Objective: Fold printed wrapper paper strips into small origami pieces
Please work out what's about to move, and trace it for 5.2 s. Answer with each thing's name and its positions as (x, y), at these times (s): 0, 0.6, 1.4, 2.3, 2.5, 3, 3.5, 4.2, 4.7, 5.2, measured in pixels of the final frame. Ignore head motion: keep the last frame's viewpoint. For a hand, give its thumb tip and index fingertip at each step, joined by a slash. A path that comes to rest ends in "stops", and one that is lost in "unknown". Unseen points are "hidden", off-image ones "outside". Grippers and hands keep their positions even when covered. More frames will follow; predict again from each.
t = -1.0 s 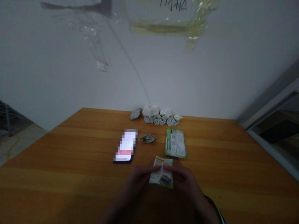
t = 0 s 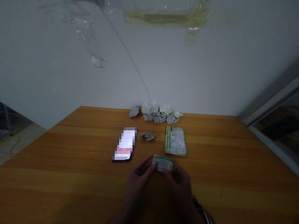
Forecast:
printed wrapper paper: (163, 164) (161, 181) (160, 176) (156, 188) (155, 192) (158, 174) (157, 175) (159, 171) stops
left hand: (157, 165)/(155, 158) (157, 171)/(159, 172) (158, 169)/(159, 176) (156, 173)/(153, 179) (156, 176)/(153, 184) (157, 169)/(159, 170) (156, 169)/(160, 171) (163, 173)/(163, 173) (158, 168)/(158, 169) (158, 167)/(157, 171)
right hand: (165, 170)/(164, 166) (163, 176)/(166, 165) (165, 171)/(162, 178) (164, 198)/(158, 180) (162, 194)/(159, 187) (166, 177)/(164, 176) (165, 178)/(163, 176) (165, 170)/(167, 174) (164, 169)/(161, 172) (165, 169)/(162, 176)

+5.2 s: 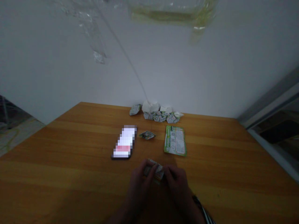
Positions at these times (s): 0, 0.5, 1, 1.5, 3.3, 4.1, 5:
printed wrapper paper: (156, 170) (156, 170) (156, 172) (156, 170) (157, 168) (163, 162) (163, 165)
left hand: (157, 166)/(156, 170) (158, 166)/(158, 171) (156, 165)/(151, 163) (157, 167)/(154, 162) (156, 171)/(155, 159) (158, 166)/(159, 163) (155, 165)/(154, 160)
right hand: (164, 168)/(160, 175) (162, 169)/(162, 166) (162, 169)/(162, 166) (158, 169)/(161, 159) (158, 176)/(157, 177) (163, 166)/(163, 170) (163, 165)/(166, 158)

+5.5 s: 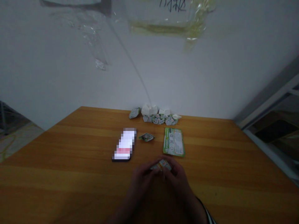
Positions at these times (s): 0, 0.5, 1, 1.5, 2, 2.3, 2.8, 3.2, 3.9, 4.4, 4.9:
printed wrapper paper: (162, 166) (157, 179) (161, 174) (158, 179) (156, 179) (157, 180) (159, 172) (159, 168) (160, 164) (158, 166) (159, 169)
left hand: (159, 169)/(160, 161) (155, 169)/(154, 160) (158, 170)/(158, 176) (156, 172)/(159, 171) (156, 170)/(154, 185) (155, 174)/(153, 183) (159, 178)/(159, 176) (158, 168)/(158, 170) (158, 166)/(156, 162) (158, 166)/(161, 166) (157, 168)/(161, 164)
right hand: (164, 167)/(162, 158) (158, 187)/(155, 169) (162, 170)/(165, 177) (160, 176)/(158, 175) (163, 177)/(158, 179) (162, 178)/(157, 178) (161, 170)/(162, 173) (162, 169)/(162, 171) (163, 167)/(172, 152) (161, 168)/(159, 159) (160, 168)/(159, 158)

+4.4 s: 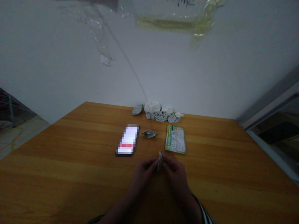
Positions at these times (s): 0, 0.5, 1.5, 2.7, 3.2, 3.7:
left hand: (160, 161)/(163, 161) (159, 163)/(164, 159) (160, 166)/(161, 161) (157, 163)/(161, 161) (158, 165)/(156, 157) unknown

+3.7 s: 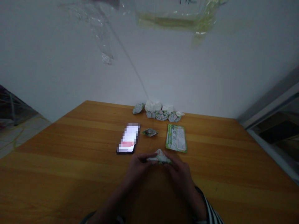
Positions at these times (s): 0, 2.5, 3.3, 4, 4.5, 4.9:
printed wrapper paper: (159, 158) (163, 169) (158, 163) (158, 164) (162, 166) (161, 167)
right hand: (167, 166)/(164, 153) (170, 161)/(169, 165) (160, 173)/(160, 156) (161, 167)/(162, 163) (163, 165)/(166, 152) (166, 163)/(170, 155)

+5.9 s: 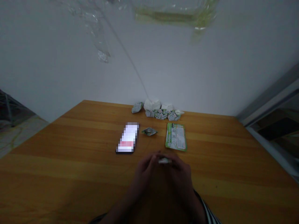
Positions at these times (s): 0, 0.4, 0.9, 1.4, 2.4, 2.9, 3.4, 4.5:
printed wrapper paper: (164, 161) (160, 162) (164, 168) (162, 163) (166, 162) (163, 161) (165, 165) (163, 162)
left hand: (159, 158)/(162, 156) (158, 157)/(160, 154) (162, 164)/(165, 165) (158, 164)/(161, 160) (160, 162)/(163, 160) (160, 166)/(161, 160) (162, 170)/(164, 162) (160, 160)/(158, 159)
right hand: (167, 166)/(165, 158) (168, 162)/(163, 157) (163, 163)/(165, 166) (165, 164)/(163, 160) (167, 164)/(165, 160) (166, 167)/(165, 162) (170, 166)/(168, 163) (167, 161)/(168, 162)

